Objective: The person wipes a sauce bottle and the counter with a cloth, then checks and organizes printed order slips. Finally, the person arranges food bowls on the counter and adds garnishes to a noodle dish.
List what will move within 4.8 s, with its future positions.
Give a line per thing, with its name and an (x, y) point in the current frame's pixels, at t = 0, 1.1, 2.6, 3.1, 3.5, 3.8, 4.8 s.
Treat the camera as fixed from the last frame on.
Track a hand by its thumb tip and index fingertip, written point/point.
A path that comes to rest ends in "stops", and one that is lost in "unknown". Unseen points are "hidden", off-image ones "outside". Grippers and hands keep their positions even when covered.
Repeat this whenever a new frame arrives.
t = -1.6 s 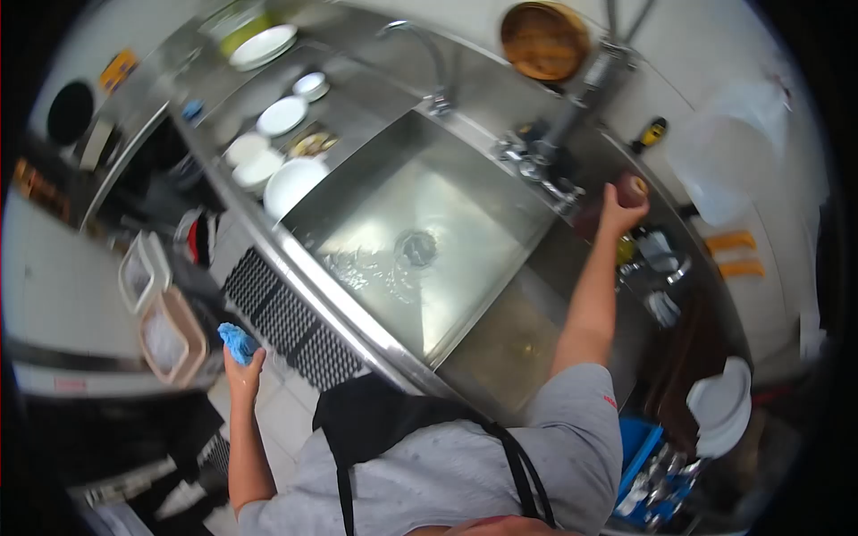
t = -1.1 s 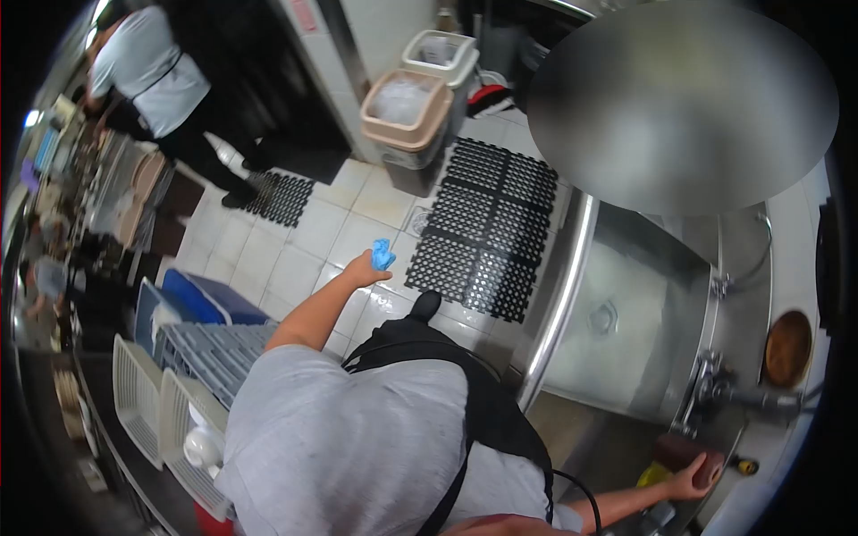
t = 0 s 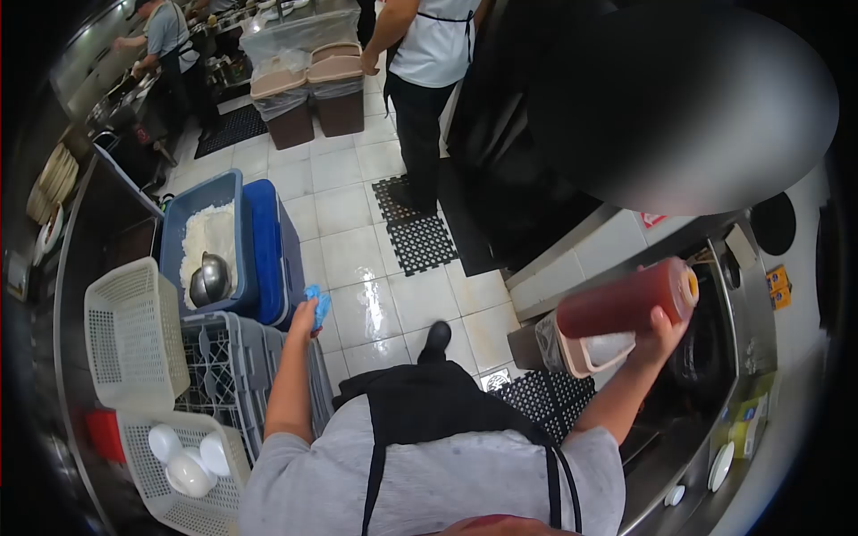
red sauce squeeze bottle: (625, 301) (481, 29) outside outside outside outside outside
blue cloth: (318, 306) (325, 117) (393, 1) outside outside outside outside
left hand: (316, 299)/(318, 307) (326, 111)/(315, 124) outside/(387, 0) outside outside outside outside
right hand: (657, 311)/(680, 267) (480, 13)/(495, 11) outside outside outside outside outside

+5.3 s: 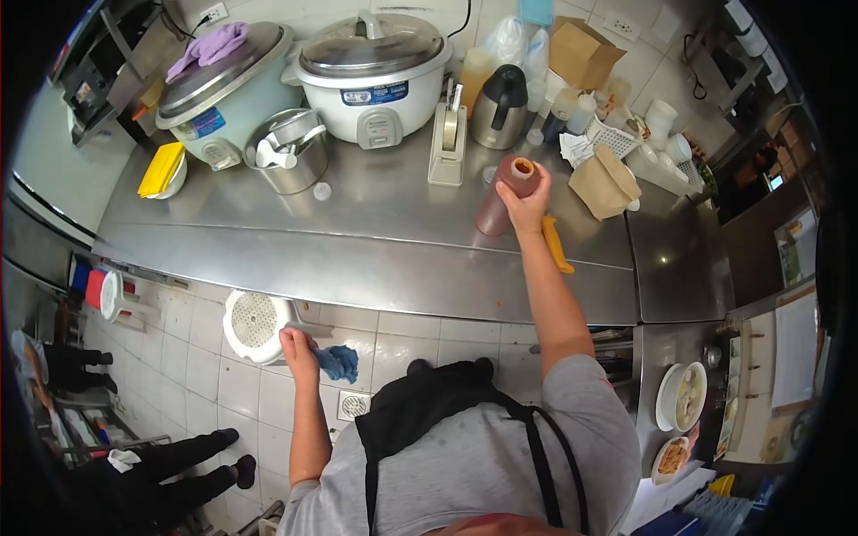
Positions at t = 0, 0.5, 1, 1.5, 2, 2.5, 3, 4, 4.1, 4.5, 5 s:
red sauce squeeze bottle: (507, 194) (511, 190) (511, 190) (511, 190) (511, 190) (510, 191) (515, 189) (516, 187) stops
blue cloth: (338, 362) (376, 327) (499, 284) (491, 295) (575, 211) (530, 174) (536, 192) (544, 176) (546, 170) (550, 203) (535, 170)
left hand: (295, 330)/(300, 334) (349, 291)/(353, 296) (455, 246)/(451, 248) (526, 271)/(519, 268) (528, 190)/(507, 134) (533, 186)/(519, 150) (539, 184)/(516, 152) (531, 184)/(515, 148) (533, 183)/(512, 149) (527, 183)/(516, 137) (533, 181)/(509, 148)
right hand: (502, 182)/(533, 162) (490, 236)/(518, 204) (534, 288)/(534, 287) (536, 281)/(532, 251) (594, 176)/(576, 167) (525, 162)/(515, 155) (538, 148)/(529, 145) (540, 178)/(544, 167) (540, 179)/(543, 167) (546, 155)/(541, 143) (532, 186)/(531, 177)

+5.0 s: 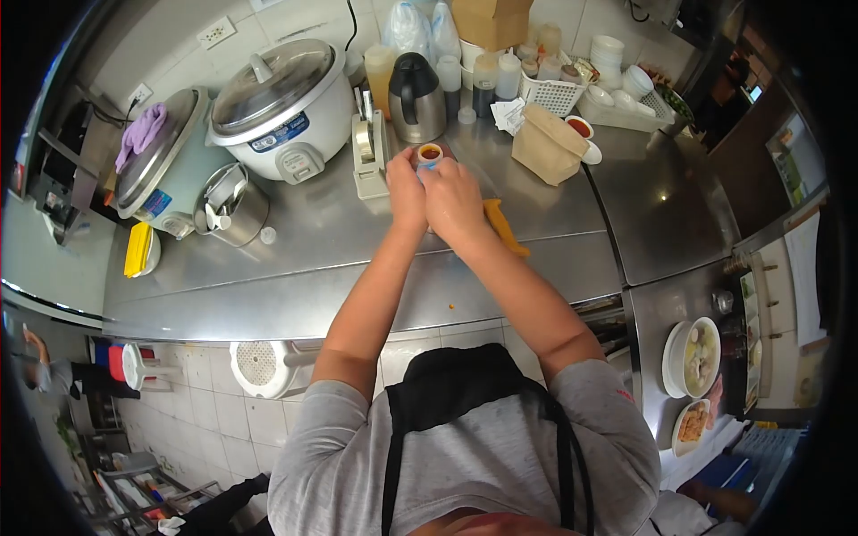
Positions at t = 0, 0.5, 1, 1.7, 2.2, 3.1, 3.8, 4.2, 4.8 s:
blue cloth: (430, 166) (446, 189) (445, 185) (453, 223) (452, 226) (457, 264) (427, 253) (438, 243) (424, 300)
left hand: (441, 175)/(405, 149) (425, 181)/(410, 143) (433, 181)/(408, 149) (412, 169)/(393, 152) (423, 179)/(398, 160) (446, 271)/(448, 260) (350, 249)/(353, 243) (360, 270)/(366, 258) (343, 267)/(340, 252)
right hand: (430, 185)/(428, 174) (439, 182)/(451, 151) (482, 170)/(450, 156) (457, 197)/(440, 185) (416, 212)/(439, 189) (460, 228)/(460, 220) (497, 218)/(498, 217) (518, 255)/(520, 248) (429, 325)/(455, 284)

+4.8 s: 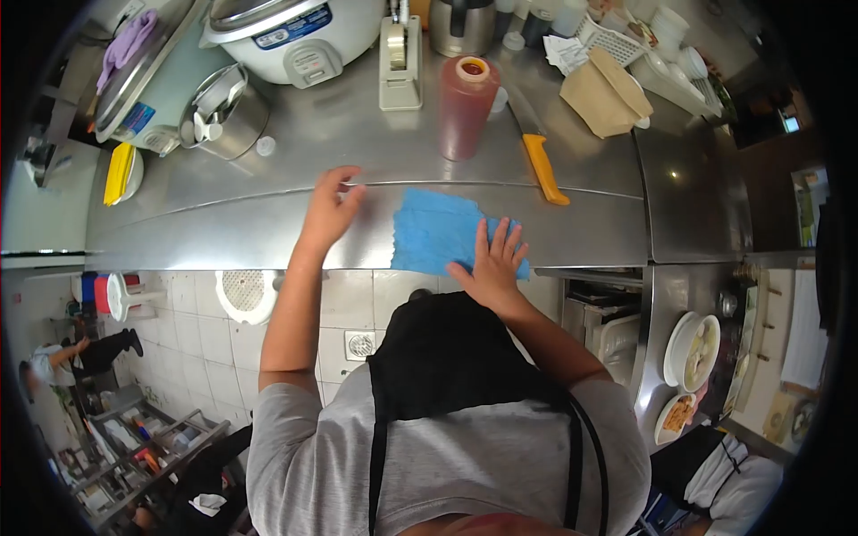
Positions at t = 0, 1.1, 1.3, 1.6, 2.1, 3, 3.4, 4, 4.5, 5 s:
blue cloth: (445, 234) (496, 206) (521, 180) (518, 157) (534, 170) stops
translucent bottle cap: (265, 146) (278, 138) (358, 86) (491, 54) (490, 58) (465, 56) (484, 66) (464, 63) (469, 62) (484, 66)
left hand: (360, 189)/(357, 170) (285, 141)/(271, 130) (376, 103)/(366, 77) (480, 79)/(485, 37) (501, 105)/(450, 44) (485, 104)/(455, 50) (481, 123)/(475, 55) (489, 107)/(472, 57) (487, 106)/(470, 56) (495, 110)/(473, 55)
right hand: (451, 267)/(488, 224) (490, 225)/(490, 201) (511, 191)/(516, 170) (526, 165)/(530, 141) (496, 79)/(455, 43) (479, 90)/(448, 52) (479, 96)/(475, 58) (461, 83)/(473, 60) (473, 88)/(473, 58) (563, 168)/(575, 150)

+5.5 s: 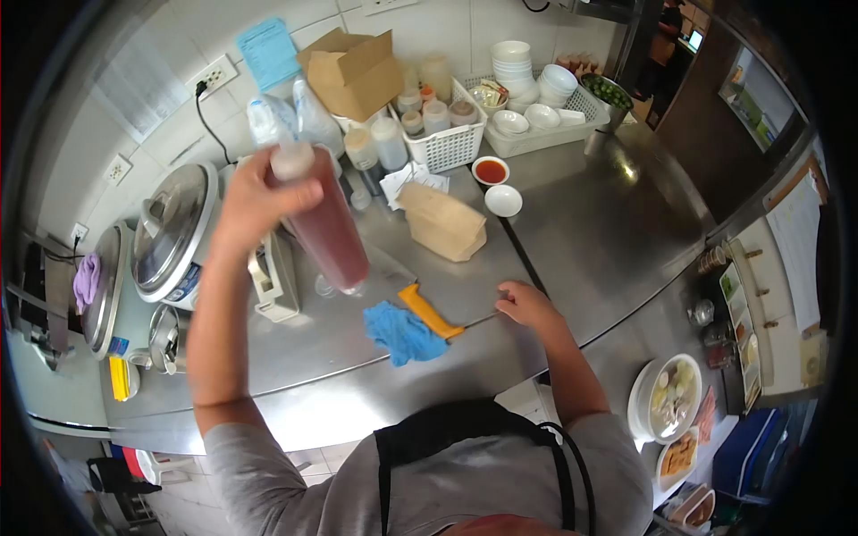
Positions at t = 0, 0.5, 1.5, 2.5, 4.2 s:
red sauce squeeze bottle: (323, 221) (468, 41) (463, 82) hidden hidden
translucent bottle cap: (291, 161) outside (459, 67) hidden hidden
printed white order slips: hidden hidden outside outside (258, 480)
left hand: (319, 190)/(301, 151) (452, 10)/outside (447, 12)/(413, 6) outside unknown
right hand: (501, 305)/(504, 288) (523, 279)/(524, 275) (521, 280)/(522, 275) (599, 205)/(599, 206) (437, 209)/(440, 208)

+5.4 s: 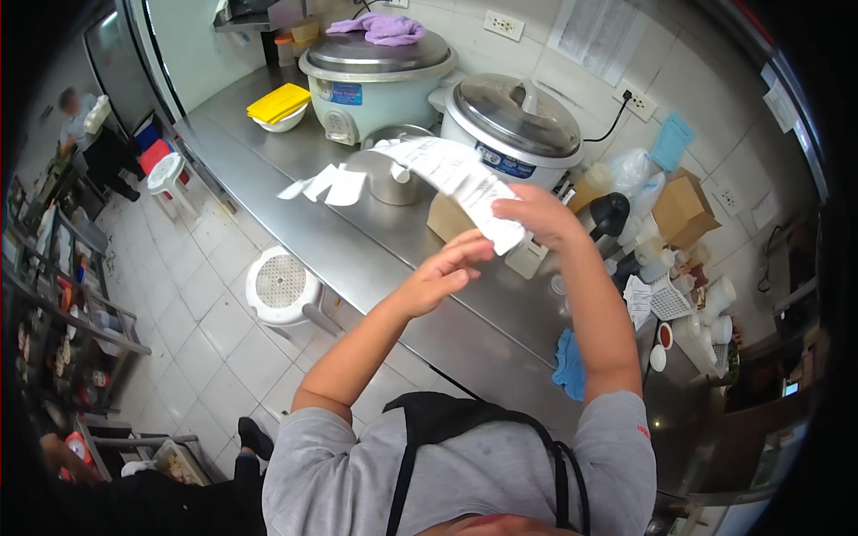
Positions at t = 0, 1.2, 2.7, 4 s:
printed white order slips: (436, 167) (566, 285) (573, 229) (607, 183)
left hand: (459, 270)/(484, 243) (593, 293)/(602, 283) (587, 177)/(587, 167) (629, 203)/(626, 193)
right hand: (497, 203)/(489, 205) (612, 252)/(595, 259) (635, 257)/(638, 257) (658, 250)/(640, 216)

